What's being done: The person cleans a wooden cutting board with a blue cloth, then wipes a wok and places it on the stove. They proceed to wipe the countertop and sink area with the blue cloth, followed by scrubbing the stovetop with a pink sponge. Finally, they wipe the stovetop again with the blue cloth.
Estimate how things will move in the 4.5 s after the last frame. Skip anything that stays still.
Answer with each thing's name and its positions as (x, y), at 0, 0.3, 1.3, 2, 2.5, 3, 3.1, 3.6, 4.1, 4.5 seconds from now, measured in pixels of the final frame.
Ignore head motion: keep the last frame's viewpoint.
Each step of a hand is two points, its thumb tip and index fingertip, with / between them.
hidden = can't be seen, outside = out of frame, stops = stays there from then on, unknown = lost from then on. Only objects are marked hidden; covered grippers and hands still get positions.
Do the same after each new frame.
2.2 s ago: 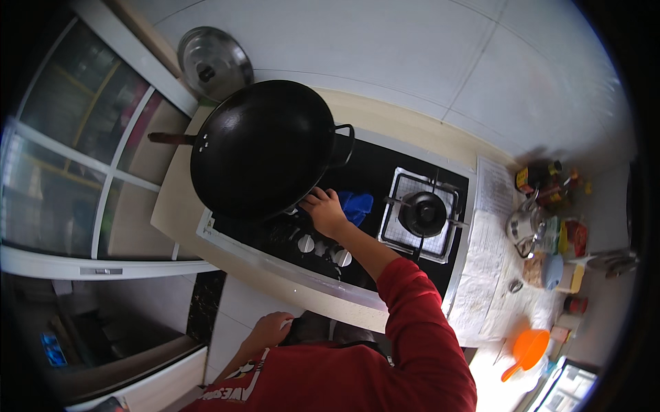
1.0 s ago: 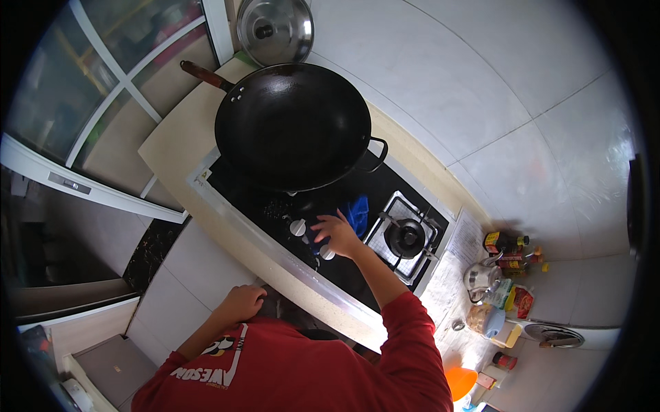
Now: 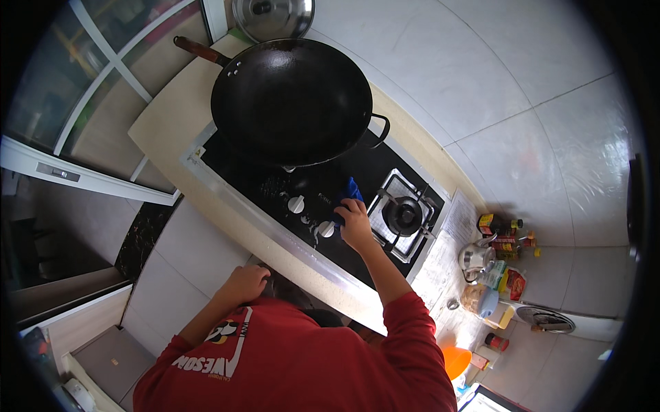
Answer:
blue cloth: (350, 200) (345, 226) (324, 257) (387, 148) (374, 172) (357, 193) (351, 206) (364, 262) (316, 257) (315, 225)
left hand: (264, 281)/(267, 275) (266, 282)/(269, 277) (304, 238)/(306, 235) (266, 237)/(269, 236) (243, 235)/(245, 235) (260, 234)/(264, 233) (261, 236)/(264, 236) (260, 267)/(264, 266) (222, 282)/(226, 279) (181, 253)/(186, 252)
right hand: (343, 225)/(336, 212) (336, 254)/(331, 243) (345, 249)/(334, 236) (375, 159)/(382, 151) (358, 160)/(371, 157) (339, 218)/(346, 200) (335, 233)/(340, 213) (349, 271)/(364, 253) (296, 263)/(307, 244) (295, 231)/(313, 213)

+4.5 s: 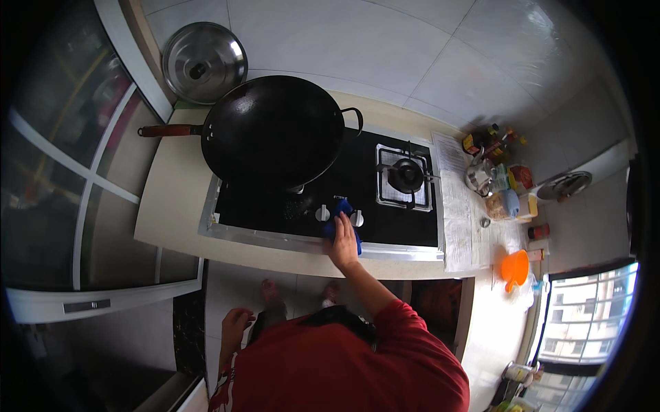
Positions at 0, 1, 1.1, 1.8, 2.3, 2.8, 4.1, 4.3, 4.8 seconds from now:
blue cloth: (343, 224) (353, 234) (357, 245) (372, 229) (385, 244) (360, 231) (355, 223) (349, 234) (334, 225)
left hand: (245, 314)/(249, 310) (243, 295)/(246, 294) (244, 296)/(247, 294) (249, 303)/(250, 300) (331, 254)/(333, 244) (344, 237)/(349, 222) (349, 236)/(354, 226) (349, 231)/(354, 224) (317, 235)/(322, 220)
right hand: (330, 238)/(336, 215) (338, 245)/(343, 230) (342, 251)/(348, 235) (354, 250)/(362, 230) (381, 243)/(390, 230) (358, 227)/(362, 217) (356, 234)/(351, 224) (353, 248)/(350, 237) (334, 219)/(337, 207)

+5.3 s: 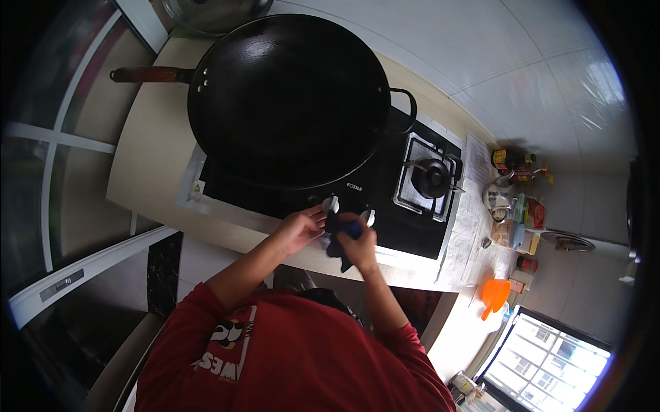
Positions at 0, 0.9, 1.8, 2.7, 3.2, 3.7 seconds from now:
blue cloth: (343, 236) (352, 201) (286, 196) (328, 231) (330, 231) (303, 228)
left hand: (318, 227)/(329, 205) (318, 228)/(323, 208) (233, 264)/(238, 258) (215, 257)/(218, 250) (209, 261)/(211, 255) (224, 256)/(226, 252)
right hand: (340, 231)/(342, 214) (345, 182)/(351, 173) (258, 203)/(271, 184) (312, 237)/(323, 219) (309, 223)/(336, 206) (281, 216)/(294, 203)

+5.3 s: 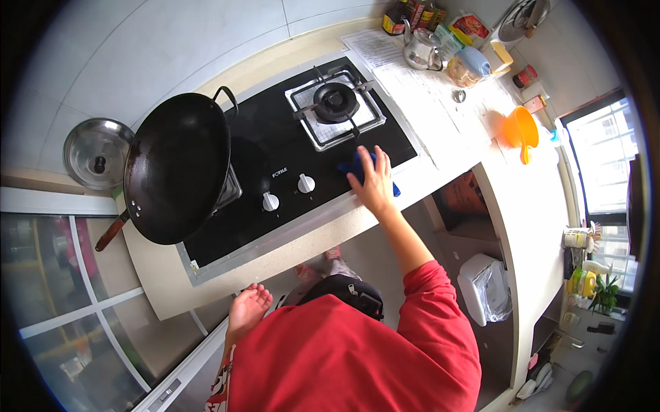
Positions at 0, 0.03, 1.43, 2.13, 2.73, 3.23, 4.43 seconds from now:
blue cloth: (367, 171) (366, 174) (305, 225) (295, 241) (198, 277) (221, 244) (239, 236)
left hand: (253, 291)/(253, 286) (254, 291)/(253, 287) (256, 313)/(255, 308) (262, 333)/(258, 330) (227, 339)/(224, 336) (207, 324)/(206, 321) (212, 312)/(210, 309)
right hand: (352, 175)/(358, 151) (349, 179)/(351, 156) (287, 236)/(279, 217) (292, 256)/(272, 249) (195, 286)/(181, 279) (217, 246)/(215, 231) (244, 222)/(234, 207)

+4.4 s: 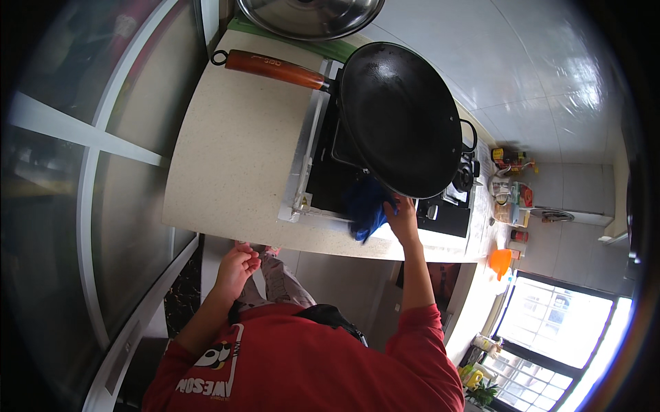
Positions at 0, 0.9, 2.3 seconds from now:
blue cloth: (367, 207) (363, 200) (357, 175)
left hand: (247, 255)/(248, 250) (240, 259)/(241, 256) (223, 264)/(223, 261)
right hand: (386, 203)/(393, 186) (345, 189)/(362, 175) (348, 175)/(358, 158)

